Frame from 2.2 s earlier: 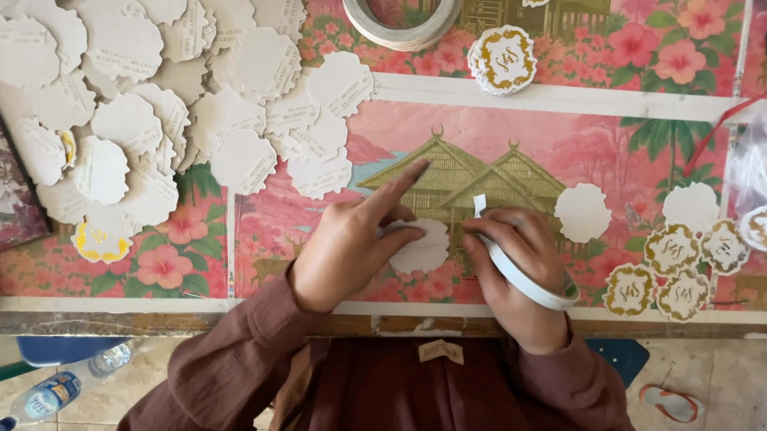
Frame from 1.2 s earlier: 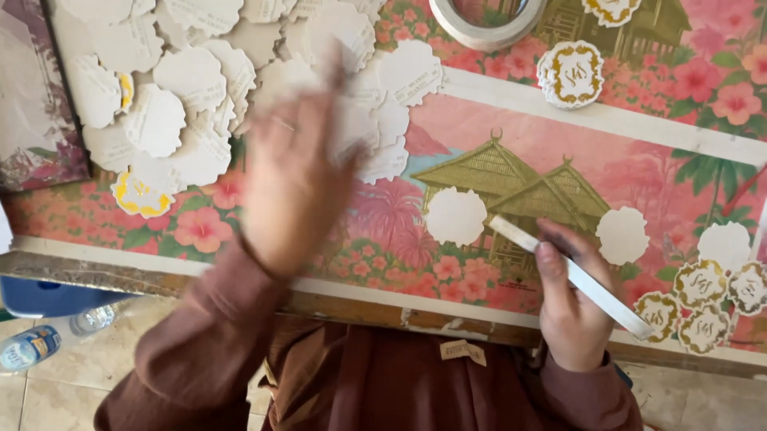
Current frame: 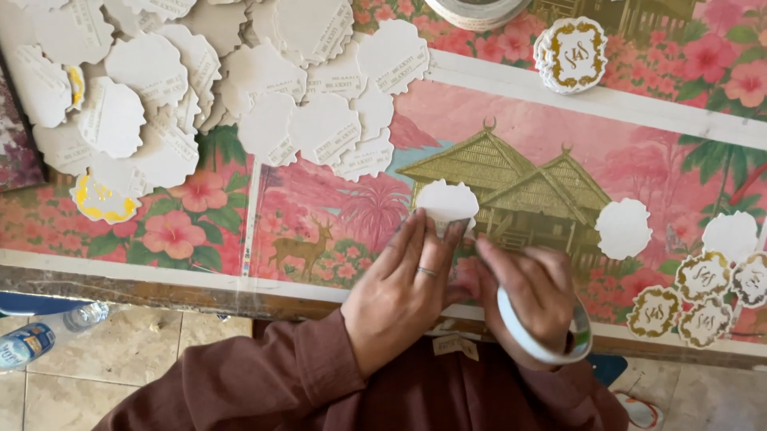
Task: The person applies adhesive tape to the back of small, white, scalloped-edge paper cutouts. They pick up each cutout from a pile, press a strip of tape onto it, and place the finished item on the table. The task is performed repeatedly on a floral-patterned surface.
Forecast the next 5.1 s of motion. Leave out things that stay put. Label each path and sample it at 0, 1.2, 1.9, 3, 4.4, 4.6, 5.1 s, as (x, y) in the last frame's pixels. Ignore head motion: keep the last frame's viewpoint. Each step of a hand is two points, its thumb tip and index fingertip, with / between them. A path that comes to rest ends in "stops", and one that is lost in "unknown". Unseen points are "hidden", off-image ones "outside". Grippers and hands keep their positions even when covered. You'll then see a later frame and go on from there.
thin white tape roll: (543, 328) (542, 281) (551, 279) (623, 353) (643, 110) (645, 119) (607, 269)
white scalloped paper cutout: (446, 206) (409, 193) (349, 139) (349, 139) hidden hidden hidden
white scalloped paper cutout: hidden (443, 218) (443, 218) (446, 221) (355, 145) (352, 143) (345, 138)
scalloped cutout with gold monogram front: (623, 229) (623, 229) (623, 229) (623, 229) (568, 46) (567, 57) (531, 170)
left hand: (481, 292)/(458, 225) (405, 194)/(396, 106) (405, 260)/(449, 233) (441, 260)/(487, 200) (349, 170)/(357, 128) (370, 183)/(389, 132) (522, 226)/(479, 103)
right hand: (471, 260)/(484, 243) (467, 232)/(474, 206) (478, 247)/(467, 224) (554, 286)/(564, 275) (551, 84)/(612, 38) (553, 95)/(605, 52) (495, 216)/(586, 172)

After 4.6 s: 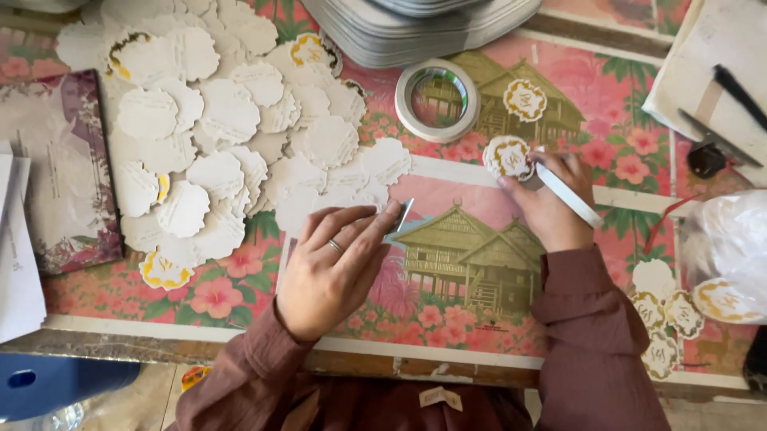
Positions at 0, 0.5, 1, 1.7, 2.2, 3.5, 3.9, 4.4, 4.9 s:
thin white tape roll: (568, 196) (553, 298) (566, 355) (566, 336) (559, 382) (558, 329) (534, 321) (605, 363) (545, 352)
scalloped cutout with gold monogram front: (511, 157) (493, 234) (477, 318) (458, 281) (454, 295) stops
left hand: (382, 240)/(395, 207) (485, 265)/(447, 189) (481, 333)/(480, 262) (475, 362)/(488, 296) (485, 371)/(464, 280) (437, 321)/(443, 263) (448, 315)/(447, 256) (419, 306)/(416, 253) (433, 316)/(447, 280)
right hand: (503, 182)/(532, 154) (470, 266)/(524, 230) (491, 320)/(505, 308) (535, 313)/(533, 277) (512, 346)/(514, 317) (540, 316)/(541, 294) (526, 314)/(531, 293) (570, 321)/(574, 304) (492, 317)/(492, 286)

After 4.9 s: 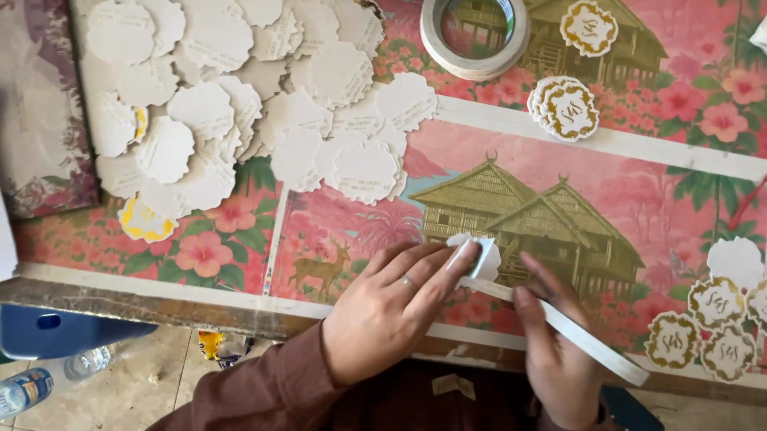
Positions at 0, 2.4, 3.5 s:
thin white tape roll: (587, 341) (534, 319) (590, 359)
scalloped cutout with gold monogram front: (475, 259) hidden (574, 106)
left hand: (449, 290)/(471, 246) (297, 134)/(383, 78) (557, 133)/(610, 48)
right hand: (521, 294)/(524, 258) (530, 305)/(531, 297) (553, 318)/(555, 297)

